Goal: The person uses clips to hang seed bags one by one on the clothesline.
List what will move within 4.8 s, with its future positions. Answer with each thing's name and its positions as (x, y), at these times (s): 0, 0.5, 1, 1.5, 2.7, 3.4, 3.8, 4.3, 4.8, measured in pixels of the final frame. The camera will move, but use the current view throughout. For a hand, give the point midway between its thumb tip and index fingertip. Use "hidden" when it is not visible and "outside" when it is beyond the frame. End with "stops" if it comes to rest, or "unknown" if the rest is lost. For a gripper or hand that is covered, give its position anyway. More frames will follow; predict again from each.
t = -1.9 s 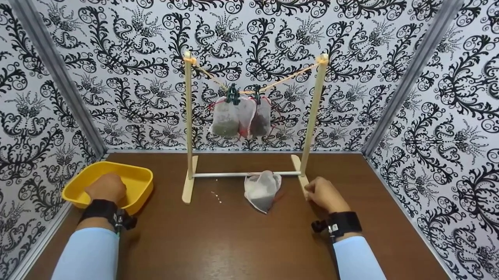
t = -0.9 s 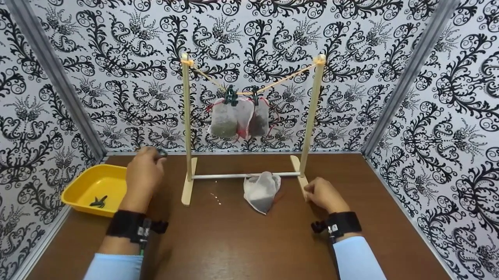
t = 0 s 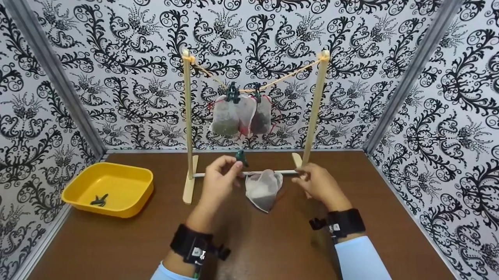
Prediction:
dark green clip: (242, 158) (256, 168) (260, 171) (264, 167) (276, 164) (278, 161) (276, 148) (264, 98) (233, 72)
mesh bag of dark seeds: (264, 193) (264, 193) (264, 193) (264, 193) (272, 195) (237, 170) (207, 141) (203, 111) (209, 104)
left hand: (242, 166) (254, 174) (259, 177) (259, 179) (271, 183) (237, 156) (203, 121) (198, 92) (206, 82)
right hand: (295, 178) (268, 173) (268, 177) (275, 172) (287, 168) (289, 166) (286, 151) (276, 102) (241, 72)

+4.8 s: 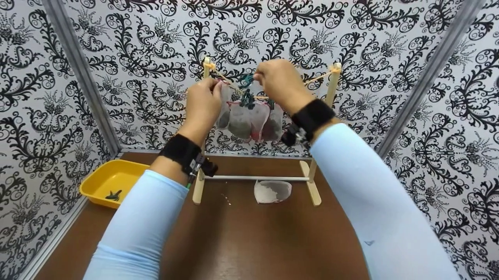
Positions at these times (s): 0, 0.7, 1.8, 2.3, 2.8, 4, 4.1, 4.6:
dark green clip: (247, 80) (233, 85) stops
dark green clip: (114, 195) (114, 195) (114, 195) hidden hidden (209, 156) (217, 158) (257, 164)
left hand: (223, 88) (227, 93) (144, 170) unknown
right hand: (257, 80) (240, 85) (317, 171) (317, 197) stops

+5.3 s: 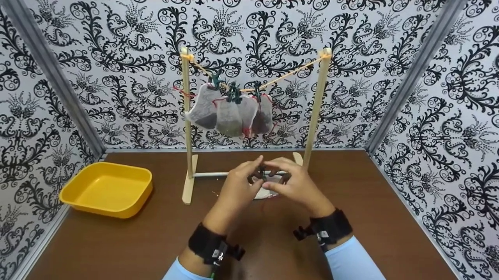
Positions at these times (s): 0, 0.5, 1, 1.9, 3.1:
dark green clip: (260, 172) (269, 170) (288, 162) (292, 161) hidden
mesh bag of white seeds: (267, 190) (267, 190) (265, 184) (252, 176) hidden
left hand: (263, 170) (270, 172) (280, 201) (245, 163) unknown
right hand: (265, 176) (273, 173) (293, 160) (298, 159) unknown

